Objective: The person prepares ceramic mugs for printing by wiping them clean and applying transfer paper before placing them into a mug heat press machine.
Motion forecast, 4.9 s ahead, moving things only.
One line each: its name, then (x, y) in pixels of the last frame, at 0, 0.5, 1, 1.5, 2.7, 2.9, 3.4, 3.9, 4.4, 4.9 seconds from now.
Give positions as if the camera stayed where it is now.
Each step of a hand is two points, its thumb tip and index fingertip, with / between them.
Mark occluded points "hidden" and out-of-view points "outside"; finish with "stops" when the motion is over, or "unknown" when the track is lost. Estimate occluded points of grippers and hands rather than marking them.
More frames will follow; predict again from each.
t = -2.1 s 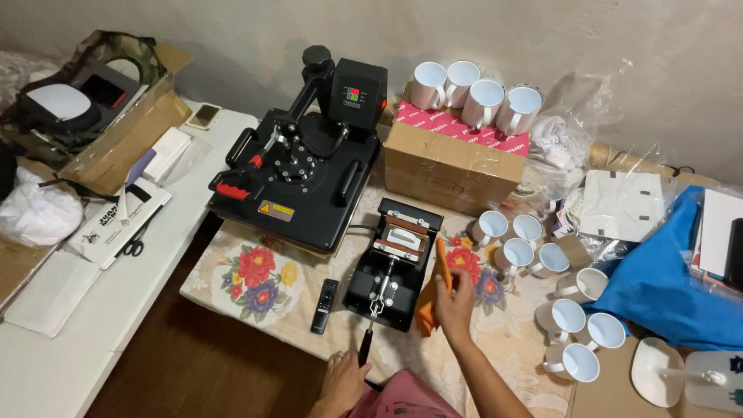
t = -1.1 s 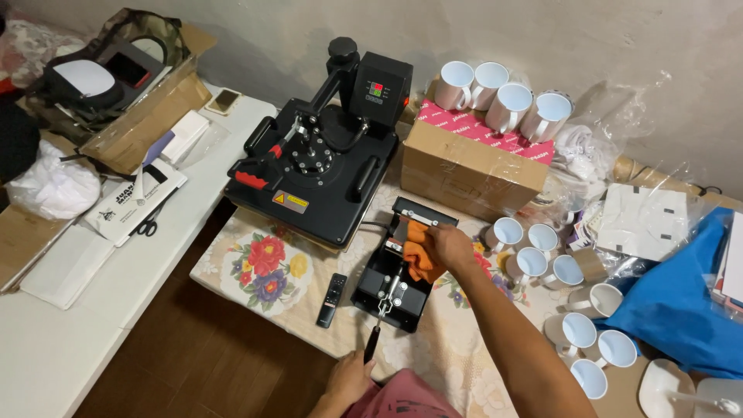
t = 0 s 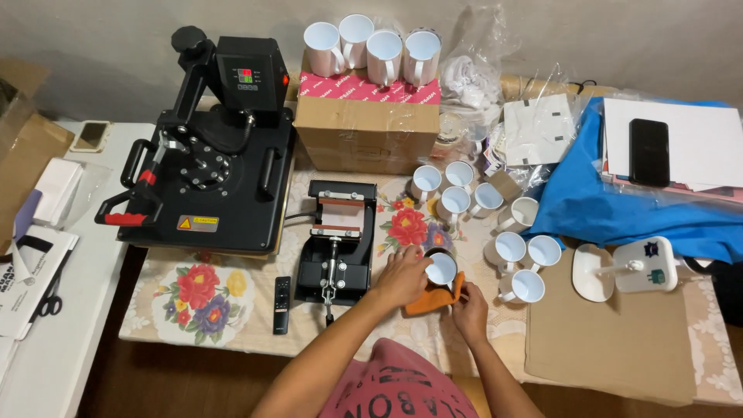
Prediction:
orange cloth: (432, 300) (452, 316) (428, 318) (248, 364) outside outside outside outside outside outside
white ceramic mug: (440, 269) (464, 292) (434, 279) (224, 322) outside outside outside outside outside hidden
brown wrap sheet: (435, 253) (442, 235) (413, 246) stops
left hand: (425, 276)/(430, 262) (422, 256)/(426, 233) (369, 307)/(378, 300) (258, 393)/(262, 377) outside outside outside outside outside outside
right hand: (451, 296)/(456, 286) (476, 320)/(479, 310) (453, 311)/(456, 290) (265, 335)/(262, 313) outside outside outside outside outside outside

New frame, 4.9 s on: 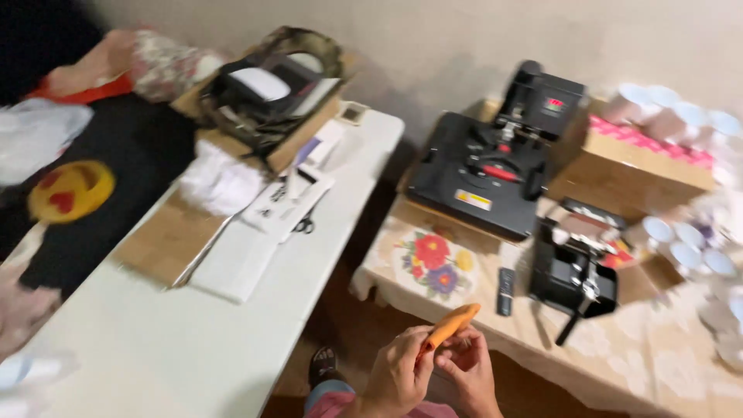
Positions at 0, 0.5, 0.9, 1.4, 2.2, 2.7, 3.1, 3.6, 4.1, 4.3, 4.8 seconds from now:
orange cloth: (450, 327) (628, 387) (720, 353) outside outside outside outside outside outside outside outside
white ceramic mug: outside outside outside outside outside (721, 338) (708, 327) outside outside outside outside
brown wrap sheet: (648, 276) (648, 276) (648, 276) (648, 276) (648, 276) (648, 276) (648, 276) (653, 275) outside outside outside
left hand: (428, 351)/(436, 334) (616, 401)/(629, 390) (706, 358)/(721, 358) outside (742, 373)/(731, 378) (739, 376)/outside (671, 333)/(674, 326) (643, 284)/(638, 286) outside outside outside
right hand: (437, 358)/(458, 340) (575, 403)/(597, 386) (664, 362)/(687, 363) (720, 390)/(704, 382) outside outside (735, 346)/(733, 321) outside outside outside outside

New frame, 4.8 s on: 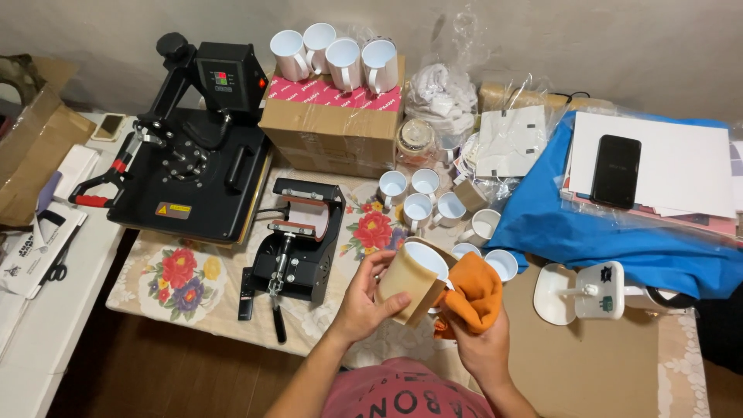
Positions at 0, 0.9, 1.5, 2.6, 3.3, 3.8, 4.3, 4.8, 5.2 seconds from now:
orange cloth: (472, 294) (471, 304) (441, 314) stops
white ceramic mug: (418, 276) (405, 299) (369, 292) (394, 307) (393, 315) (391, 326) (394, 331) (395, 312) (375, 302)
brown wrap sheet: (407, 287) (401, 322) (365, 304) (394, 321) (399, 338) (405, 354) (408, 362) (401, 338) (380, 324)
left hand: (407, 297)/(394, 255) (402, 331)/(404, 270) (351, 303)/(391, 266) (397, 330)/(416, 282) (410, 358)/(421, 288) (415, 367)/(411, 294) (425, 371)/(402, 289) (424, 350)/(418, 294) (403, 332)/(393, 284)
right hand: (445, 306)/(483, 268) (449, 321)/(475, 277) (423, 325)/(435, 283) (429, 326)/(432, 312) (423, 345)/(442, 343) (434, 353)/(446, 339) (443, 348)/(449, 329) (432, 333)/(448, 321) (411, 320)/(419, 302)

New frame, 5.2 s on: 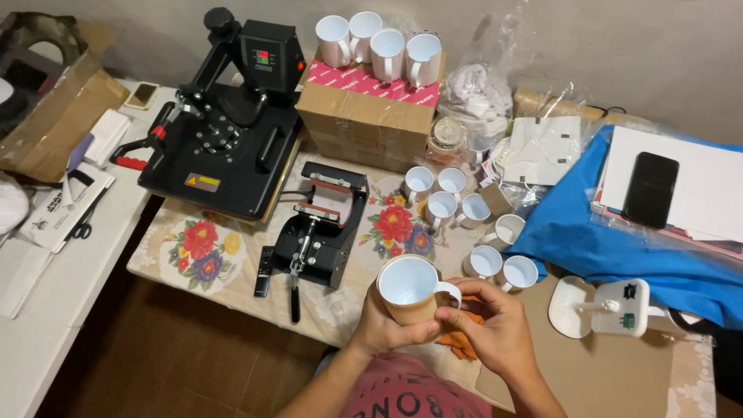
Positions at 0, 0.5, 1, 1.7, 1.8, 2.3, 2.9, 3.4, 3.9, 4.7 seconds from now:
white ceramic mug: (409, 289) (327, 259) (340, 224) (353, 256) (355, 255) (346, 206) (338, 198) (326, 203) (331, 206) (332, 203)
brown wrap sheet: (410, 311) (348, 287) (369, 251) (376, 286) (377, 284) (371, 232) (359, 219) stops
left hand: (434, 321)/(426, 274) (365, 297)/(356, 248) (290, 245)/(282, 222) (294, 101)/(275, 73) (292, 100)/(273, 72) (286, 181)/(280, 165) (310, 303)/(302, 307) (303, 312)/(303, 317) (299, 308)/(302, 309) (300, 309)/(302, 311)
right hand: (439, 312)/(447, 295) (384, 290)/(393, 277) (380, 249)/(392, 247) (385, 284)/(396, 284) (387, 281)/(400, 283) (375, 233)/(385, 223) (376, 219)/(370, 213) (355, 221)/(366, 219) (369, 221)/(366, 214) (369, 220)/(368, 213)

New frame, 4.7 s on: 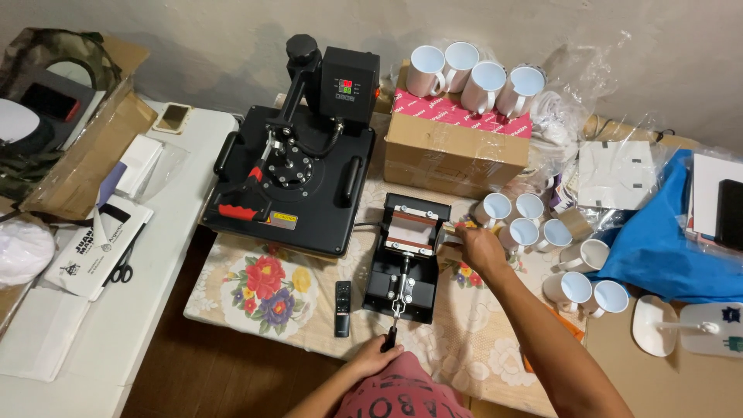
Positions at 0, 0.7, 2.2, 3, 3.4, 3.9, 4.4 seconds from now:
orange cloth: (567, 329) (567, 329) (567, 329) (567, 329) (567, 329) (567, 329) (557, 340)
white ceramic mug: (448, 238) (445, 237) (437, 236) (408, 233) (406, 229) (416, 224) (416, 224)
left hand: (404, 347)/(398, 346) (404, 345)/(396, 344) (405, 348)/(398, 345) (406, 351)/(396, 356) (404, 370)/(394, 353) (433, 273)/(412, 271) (422, 228)/(422, 245)
right hand: (463, 249)/(462, 241) (457, 244)/(462, 240) (460, 243)/(454, 241) (415, 234)/(416, 229) (393, 236)/(395, 212) (465, 259)/(475, 247) (558, 344)/(584, 357)

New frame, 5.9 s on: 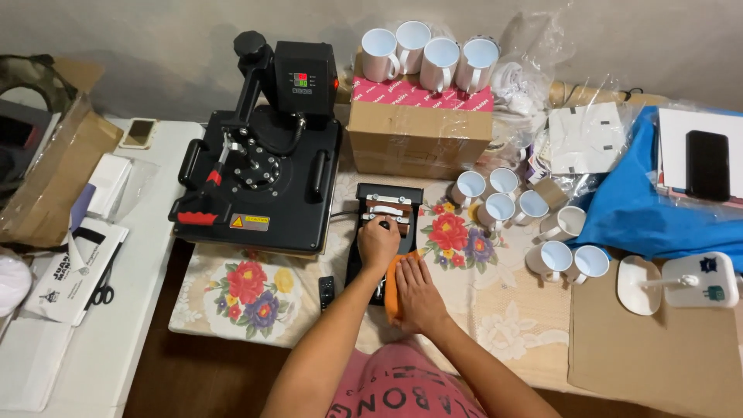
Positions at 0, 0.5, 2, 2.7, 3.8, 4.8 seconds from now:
orange cloth: (395, 287) (386, 282) (381, 280) stops
right hand: (393, 326)/(398, 267) (395, 292)/(394, 274) stops

